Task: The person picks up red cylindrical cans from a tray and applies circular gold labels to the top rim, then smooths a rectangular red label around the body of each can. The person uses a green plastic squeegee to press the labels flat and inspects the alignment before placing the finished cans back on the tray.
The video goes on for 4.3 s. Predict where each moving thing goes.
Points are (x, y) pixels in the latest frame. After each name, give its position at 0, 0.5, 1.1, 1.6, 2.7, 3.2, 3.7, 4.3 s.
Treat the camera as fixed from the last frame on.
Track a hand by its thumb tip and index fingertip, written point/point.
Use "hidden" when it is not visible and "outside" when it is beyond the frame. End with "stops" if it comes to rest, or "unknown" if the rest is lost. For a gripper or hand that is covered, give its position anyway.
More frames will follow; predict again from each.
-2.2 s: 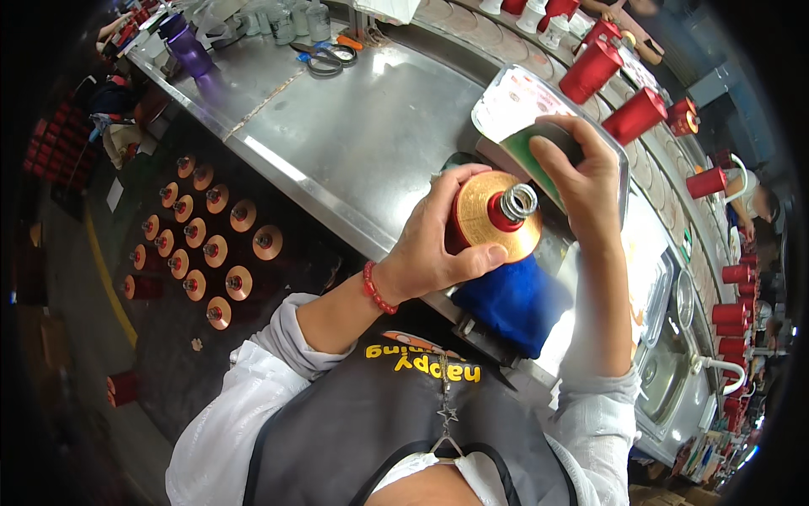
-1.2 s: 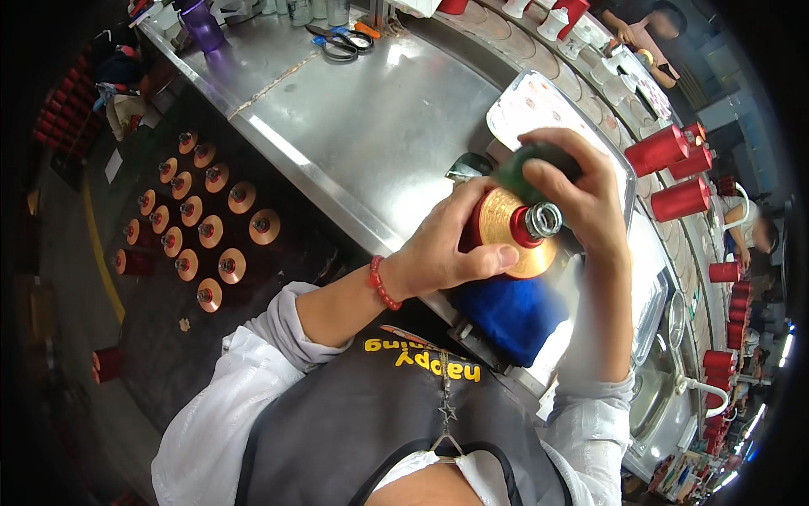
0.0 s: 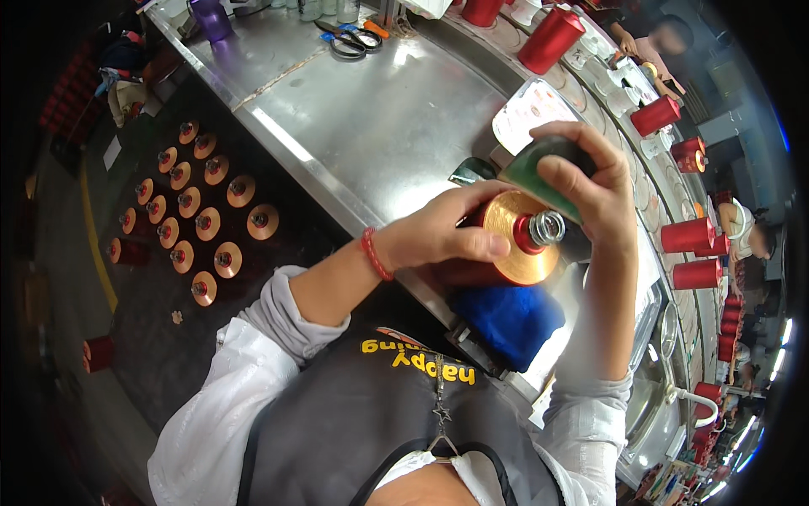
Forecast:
red bottle with gold shoulder: (506, 243) (510, 238) (522, 250) (511, 240) (512, 249) (511, 246) (519, 244) (540, 306)
green plastic squeegee: (538, 171) (523, 160) (578, 208) (511, 320) (565, 215) (513, 146) hidden hidden
left hand: (509, 246)/(532, 204) (515, 256)/(523, 198) (522, 268)/(525, 201) (505, 292)/(499, 189) (508, 304)/(502, 200) (502, 302)/(496, 196) (482, 297)/(497, 245) (592, 274)/(572, 278)
right hand: (540, 163)/(532, 138) (515, 159)/(510, 134) (580, 195)/(579, 183) (520, 334)/(527, 324) (564, 207)/(562, 196) (509, 142)/(509, 128) (522, 300)/(533, 251) (574, 323)/(584, 289)

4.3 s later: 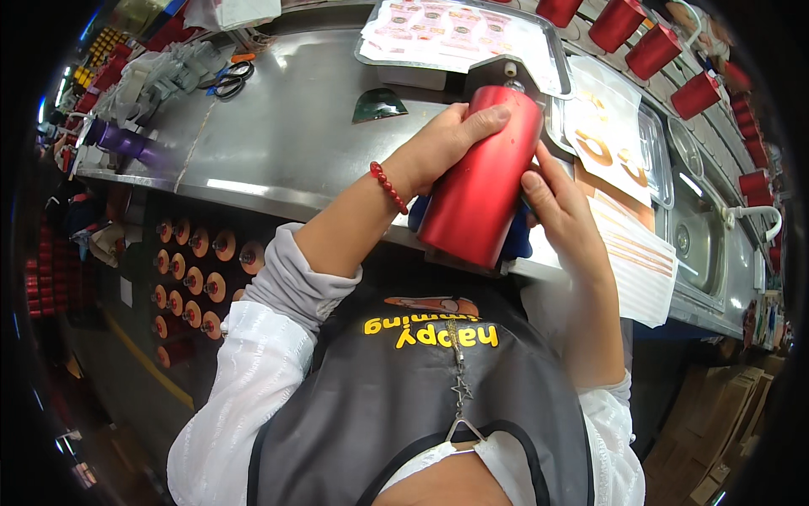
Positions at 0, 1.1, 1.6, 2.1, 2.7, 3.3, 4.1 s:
red bottle with gold shoulder: (482, 175) (494, 142) (493, 142) (492, 144) stops
printed bottle body label: hidden hidden (549, 70) (574, 31) (520, 147) (499, 150) (494, 151)
left hand: (504, 106)/(507, 129) (467, 175)/(460, 127) (463, 173)/(457, 126) (468, 253)/(454, 134) (469, 238)/(442, 129) (486, 208)/(449, 119) (493, 127)/(496, 80)
right hand: (524, 168)/(524, 131) (553, 51)/(539, 48) (547, 43)/(565, 53) (600, 22)/(614, 27) (543, 89)/(553, 88) (511, 84)/(524, 84) (507, 140)/(514, 98)

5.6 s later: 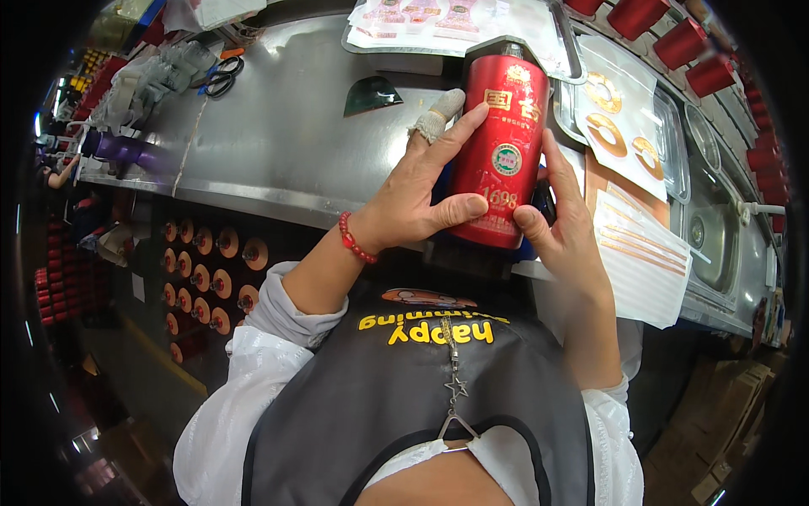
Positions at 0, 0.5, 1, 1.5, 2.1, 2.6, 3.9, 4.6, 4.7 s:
left hand: (489, 217)/(483, 111) (480, 228)/(479, 114) (501, 85)/(489, 56) (509, 85)/(493, 68) (498, 165)/(516, 111) (489, 213)/(511, 125) (488, 224)/(500, 115) stops
right hand: (509, 213)/(544, 134) (507, 227)/(544, 136) (509, 197)/(538, 121) (508, 193)/(526, 122) (524, 195)/(537, 124) unknown

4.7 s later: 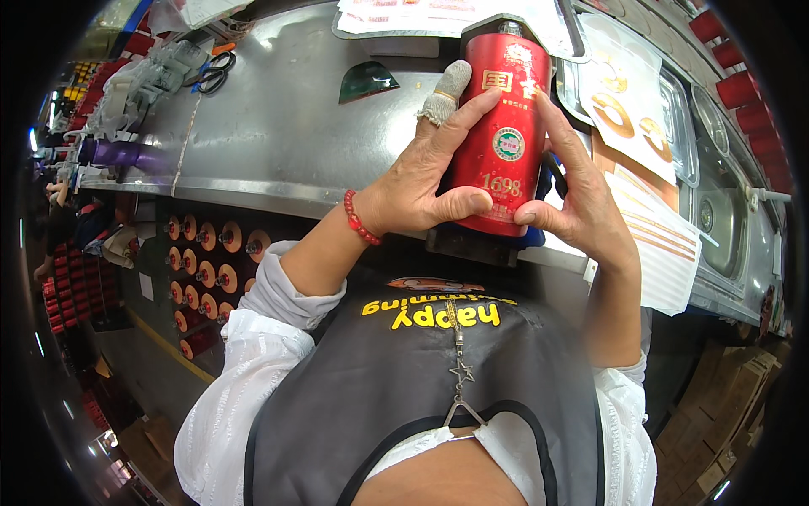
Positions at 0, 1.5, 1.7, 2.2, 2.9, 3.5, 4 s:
green plastic squeegee: hidden (504, 160) (504, 28) (584, 46) (568, 186) (515, 201) (550, 218)
dark green plastic squeegee: (367, 81) (369, 93) (388, 106) (381, 102) stops
printed bottle body label: (509, 137) (505, 114) (505, 114) (512, 138) (503, 131) (535, 127) (517, 135)
left hand: (491, 219)/(497, 98) (353, 71)/(365, 80) (380, 88)/(380, 79) (485, 242)/(459, 127) (477, 221)/(443, 121) (480, 219)/(458, 125) (483, 231)/(474, 153)
right hand: (513, 237)/(540, 95) (513, 144)/(511, 116) (506, 31)/(513, 18) (574, 50)/(581, 38) (563, 187)/(572, 182) (523, 179)/(528, 153) (563, 199)/(559, 185)

